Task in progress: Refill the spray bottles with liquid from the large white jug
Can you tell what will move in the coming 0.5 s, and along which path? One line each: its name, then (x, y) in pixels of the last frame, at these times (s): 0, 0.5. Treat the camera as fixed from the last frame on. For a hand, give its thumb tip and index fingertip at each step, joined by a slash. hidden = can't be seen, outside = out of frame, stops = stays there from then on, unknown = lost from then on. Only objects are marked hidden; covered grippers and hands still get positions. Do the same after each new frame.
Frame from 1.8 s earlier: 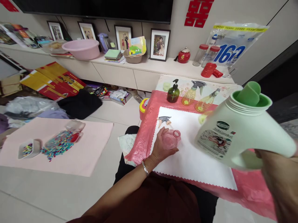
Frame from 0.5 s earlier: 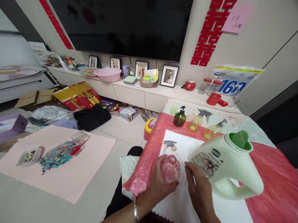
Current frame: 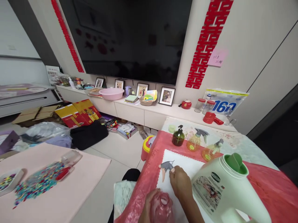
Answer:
grey spray head with pink trigger: (167, 167) (239, 188)
right hand: (174, 171)/(173, 174) (225, 191)/(222, 176)

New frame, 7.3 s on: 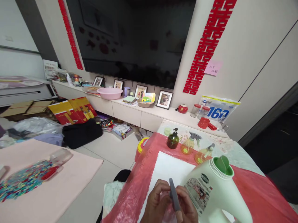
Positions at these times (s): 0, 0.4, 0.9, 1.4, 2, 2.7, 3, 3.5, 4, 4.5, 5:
clear pink spray bottle: (169, 214) (169, 211) (170, 212) (171, 208) (169, 207) (173, 206) (170, 209) (168, 209) (166, 200) (168, 203) (171, 210)
grey spray head with pink trigger: (175, 197) (175, 197) (177, 204) (176, 202) (175, 200) (180, 197) (178, 198) (179, 202) (176, 200) (177, 203) (171, 187)
left hand: (170, 195)/(172, 194) (169, 194)/(170, 195) (172, 194)/(172, 193) (174, 194)/(173, 191) (172, 195)/(172, 191) (175, 196)/(174, 192) (172, 197)/(172, 193) (174, 198)/(174, 195) (181, 205)/(175, 195) (179, 211)/(178, 191) (177, 194)/(176, 185)

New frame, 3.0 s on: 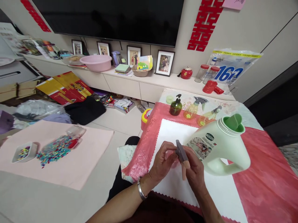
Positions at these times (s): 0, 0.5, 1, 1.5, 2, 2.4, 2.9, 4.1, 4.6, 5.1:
clear pink spray bottle: (174, 162) (174, 162) (172, 156) (174, 157) (174, 160) (171, 169) (174, 165) (177, 157) (176, 150) (173, 153)
grey spray head with pink trigger: (182, 154) (183, 156) (182, 155) (182, 157) (174, 145) (177, 134) (176, 128) (172, 125) (171, 121) (167, 127)
left hand: (176, 154)/(176, 151) (178, 155)/(177, 152) (184, 158)/(179, 152) (183, 162)/(181, 149) (181, 152)/(180, 144) (186, 149)/(186, 143) (187, 142)/(184, 139) (184, 136)/(184, 134) (181, 128)/(182, 127) (179, 132)/(178, 130)
right hand: (182, 157)/(178, 148) (179, 156)/(178, 151) (179, 158)/(178, 152) (180, 160)/(178, 148) (168, 163)/(181, 145) (180, 185)/(176, 147) (186, 174)/(184, 150) (191, 149)/(175, 144) (193, 151)/(178, 141) (192, 156)/(175, 145)

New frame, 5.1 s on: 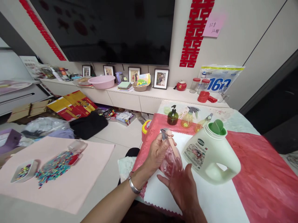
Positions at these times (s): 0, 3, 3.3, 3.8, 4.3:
clear pink spray bottle: (171, 161) (248, 143) stops
grey spray head with pink trigger: (165, 136) (265, 134) stops
clear yellow spray bottle: hidden hidden hidden (240, 148) (197, 199)
grey spray head with pale green trigger: hidden (217, 132) (217, 132) (274, 148) (225, 177)
left hand: (170, 138)/(172, 136) (167, 156)/(170, 150) (168, 156)/(171, 150) (168, 156)/(170, 150) (169, 155)/(173, 151)
right hand: (186, 161)/(172, 152) (218, 149)/(226, 142) unknown

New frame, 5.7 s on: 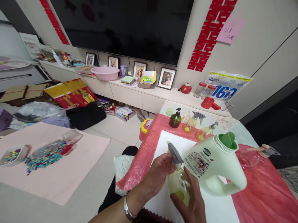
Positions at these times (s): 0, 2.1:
grey spray head with pale green trigger: (175, 154) (170, 140)
left hand: (180, 167)/(179, 161) (181, 202)/(179, 167)
right hand: (175, 191)/(186, 170) (182, 198)/(187, 176)

